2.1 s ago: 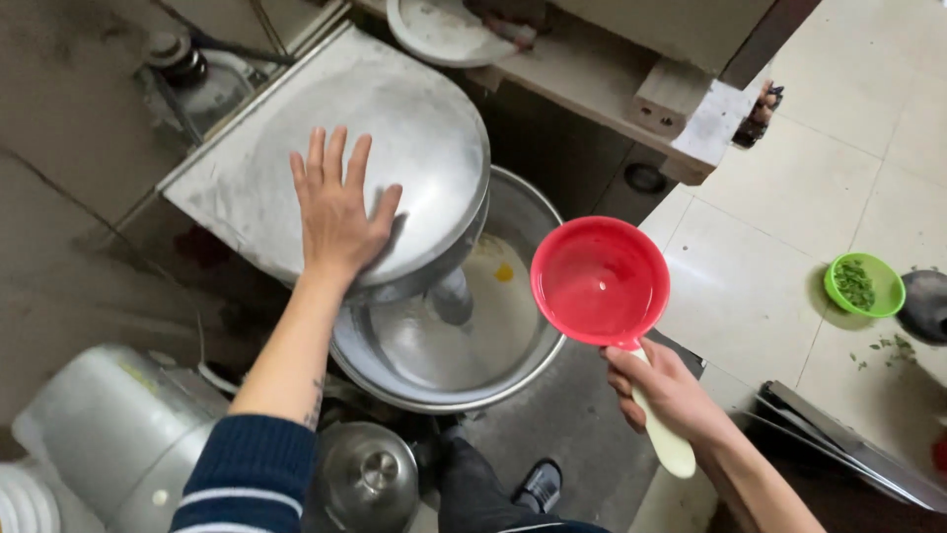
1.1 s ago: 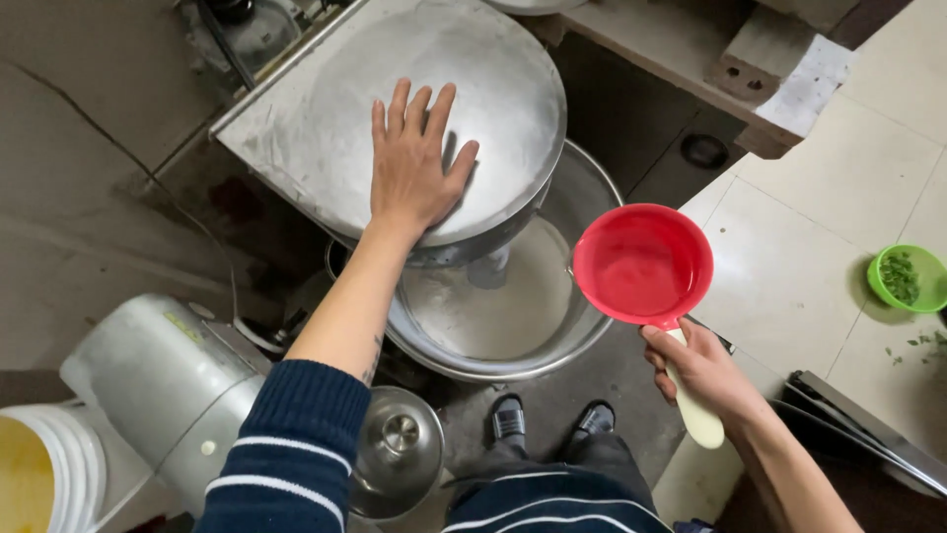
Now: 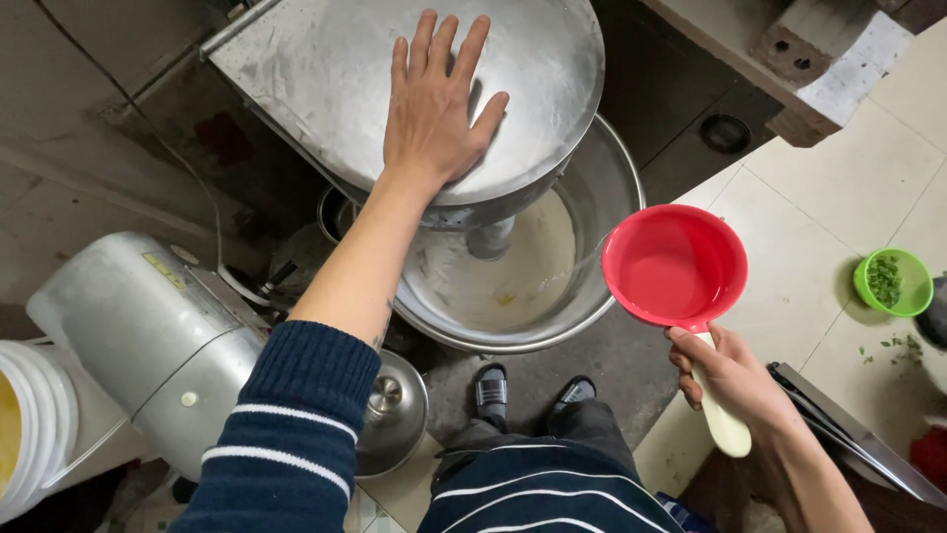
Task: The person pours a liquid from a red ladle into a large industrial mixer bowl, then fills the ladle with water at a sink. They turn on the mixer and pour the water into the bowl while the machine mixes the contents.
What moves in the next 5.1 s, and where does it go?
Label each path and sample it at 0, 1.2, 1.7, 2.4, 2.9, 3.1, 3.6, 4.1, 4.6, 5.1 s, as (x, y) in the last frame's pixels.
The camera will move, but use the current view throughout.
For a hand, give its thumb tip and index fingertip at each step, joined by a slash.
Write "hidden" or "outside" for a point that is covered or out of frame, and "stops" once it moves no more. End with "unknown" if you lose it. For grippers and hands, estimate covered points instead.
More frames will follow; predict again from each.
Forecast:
red ladle with cream handle: (679, 287) (655, 290) (662, 308) (667, 327) (664, 336) (663, 341) (664, 347) (660, 346) (660, 329) (669, 290)
right hand: (668, 332)/(682, 347) (645, 335)/(663, 356) (654, 351)/(666, 367) (658, 370)/(671, 387) (658, 380)/(671, 398) (655, 383)/(678, 408) (658, 391)/(680, 416) (656, 390)/(678, 415) (658, 374)/(677, 393) (664, 336)/(687, 359)

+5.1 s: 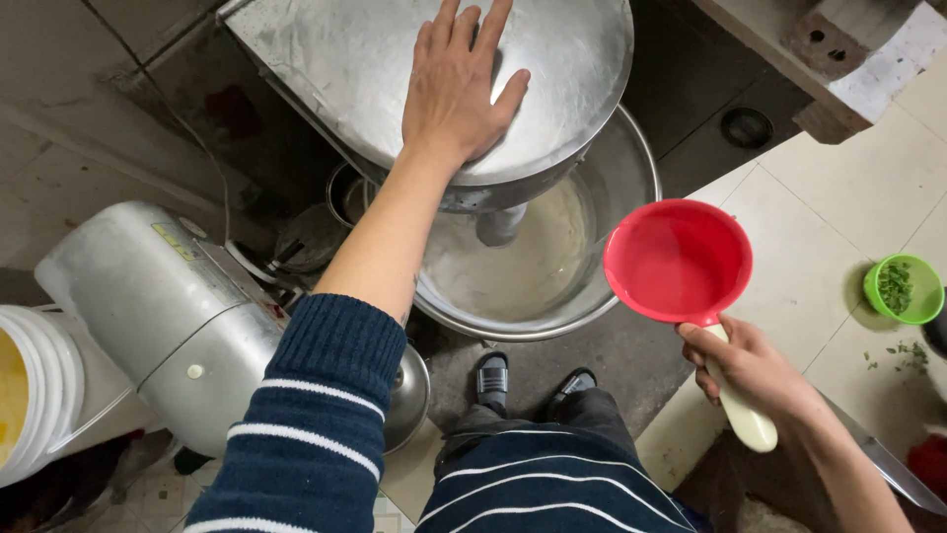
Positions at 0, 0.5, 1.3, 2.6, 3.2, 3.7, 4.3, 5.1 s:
red ladle with cream handle: (685, 281) (678, 243) (675, 247) (660, 220) (669, 215) (662, 206) (670, 208) (682, 206)
right hand: (677, 328)/(699, 352) (671, 290)/(684, 305) (670, 293)/(680, 305) (656, 268)/(666, 281) (663, 267)/(677, 279) (658, 261)/(674, 273) (665, 264)/(678, 274) (676, 260)/(691, 276)

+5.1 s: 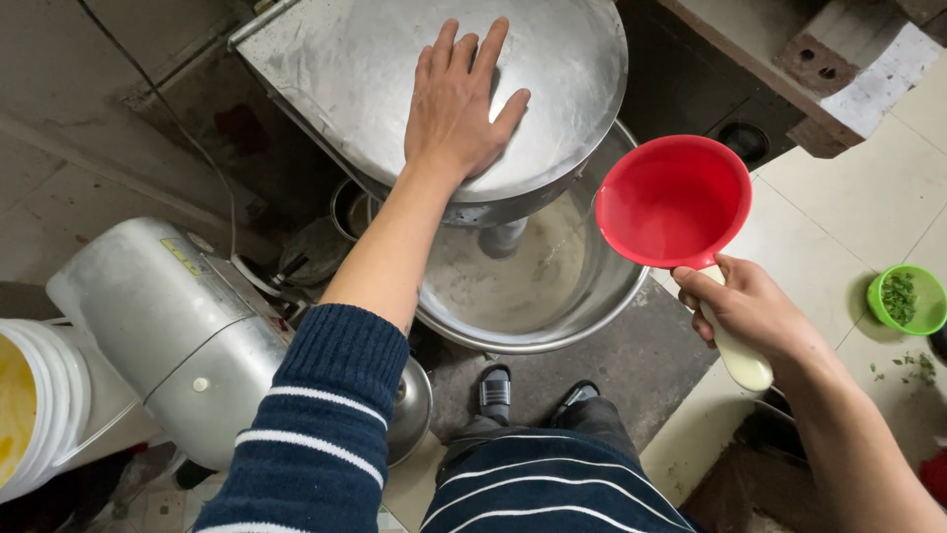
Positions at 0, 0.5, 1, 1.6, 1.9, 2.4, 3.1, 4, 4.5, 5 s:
red ladle with cream handle: (679, 222) (683, 225) (684, 224) (680, 216) (678, 213) stops
right hand: (674, 274)/(689, 290) (678, 278)/(692, 297) (678, 278)/(691, 292) (673, 271)/(686, 284) (673, 269)/(687, 283) (673, 264)/(686, 272) (669, 263)/(678, 270) (670, 260)/(678, 267) (667, 262)/(678, 273) (671, 266)/(683, 279)

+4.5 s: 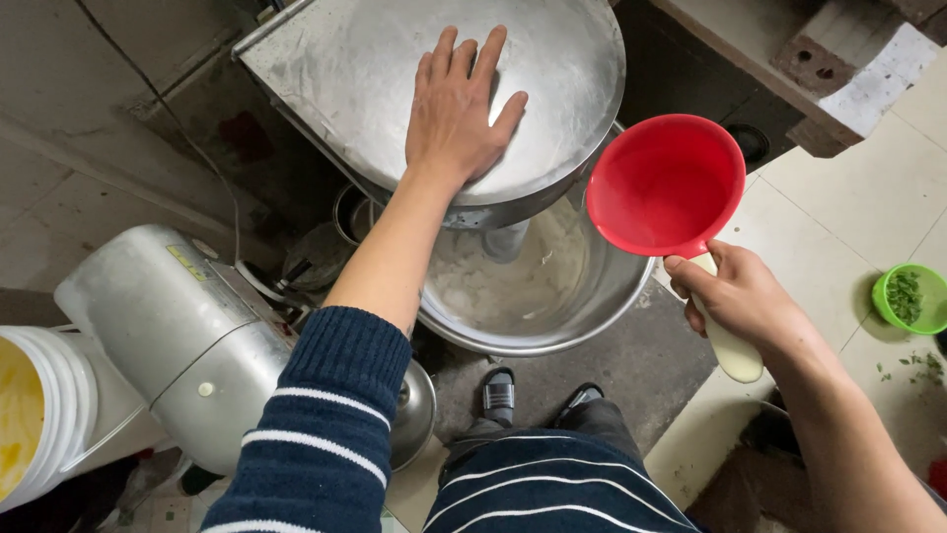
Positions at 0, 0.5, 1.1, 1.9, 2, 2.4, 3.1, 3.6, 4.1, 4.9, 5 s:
red ladle with cream handle: (672, 206) (676, 209) (672, 213) (674, 215) (675, 216) (679, 212) (682, 216) stops
right hand: (667, 263)/(678, 274) (671, 267)/(684, 280) (668, 269)/(680, 283) (670, 272)/(681, 286) (671, 273)/(684, 287) (675, 271)/(686, 282) (678, 274)/(692, 296) (681, 280)/(697, 296) (684, 283)/(697, 297) stops

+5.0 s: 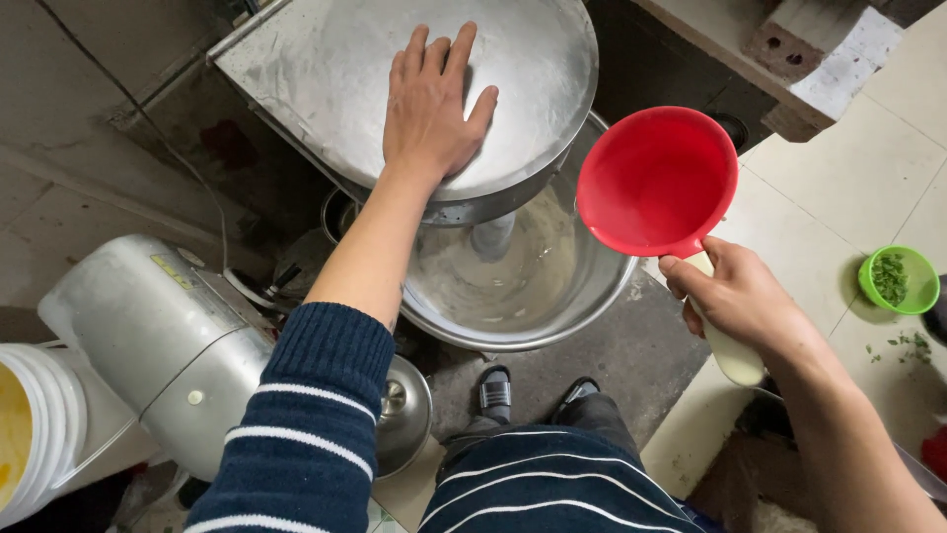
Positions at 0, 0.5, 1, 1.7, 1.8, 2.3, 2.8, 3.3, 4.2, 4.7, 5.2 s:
red ladle with cream handle: (664, 203) (662, 193) (660, 190) (664, 191) (665, 190) (662, 188) (659, 190) (662, 186) (671, 191) (673, 169) (672, 157)
right hand: (663, 262)/(681, 286) (661, 253)/(680, 271) (659, 251)/(674, 270) (663, 252)/(680, 273) (663, 252)/(680, 273) (660, 249)/(678, 272) (658, 251)/(673, 271) (661, 250)/(673, 264) (669, 255)/(683, 272) (667, 236)/(682, 251) (665, 225)/(679, 240)

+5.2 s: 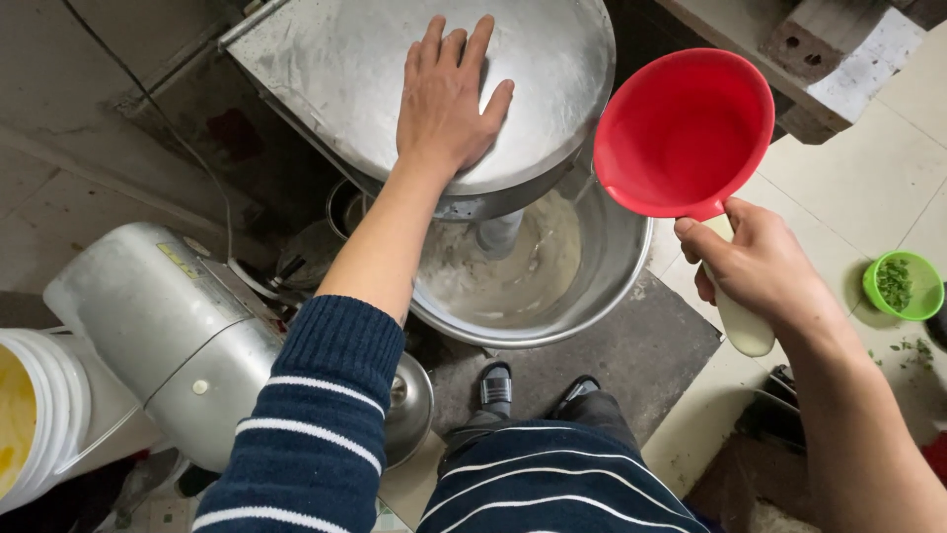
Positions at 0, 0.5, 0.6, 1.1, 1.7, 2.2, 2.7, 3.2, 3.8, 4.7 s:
red ladle with cream handle: (690, 157) (696, 162) (698, 165) (702, 167) (698, 169) (697, 168) (697, 170) (706, 196) (715, 208) (700, 203)
right hand: (680, 226)/(694, 241) (686, 233)/(702, 249) (687, 234)/(704, 252) (692, 237)/(707, 254) (690, 239)/(702, 255) (688, 239)/(701, 255) (688, 243)/(706, 267) (699, 266)/(709, 281) (707, 277)/(719, 295) (693, 274)/(707, 290)

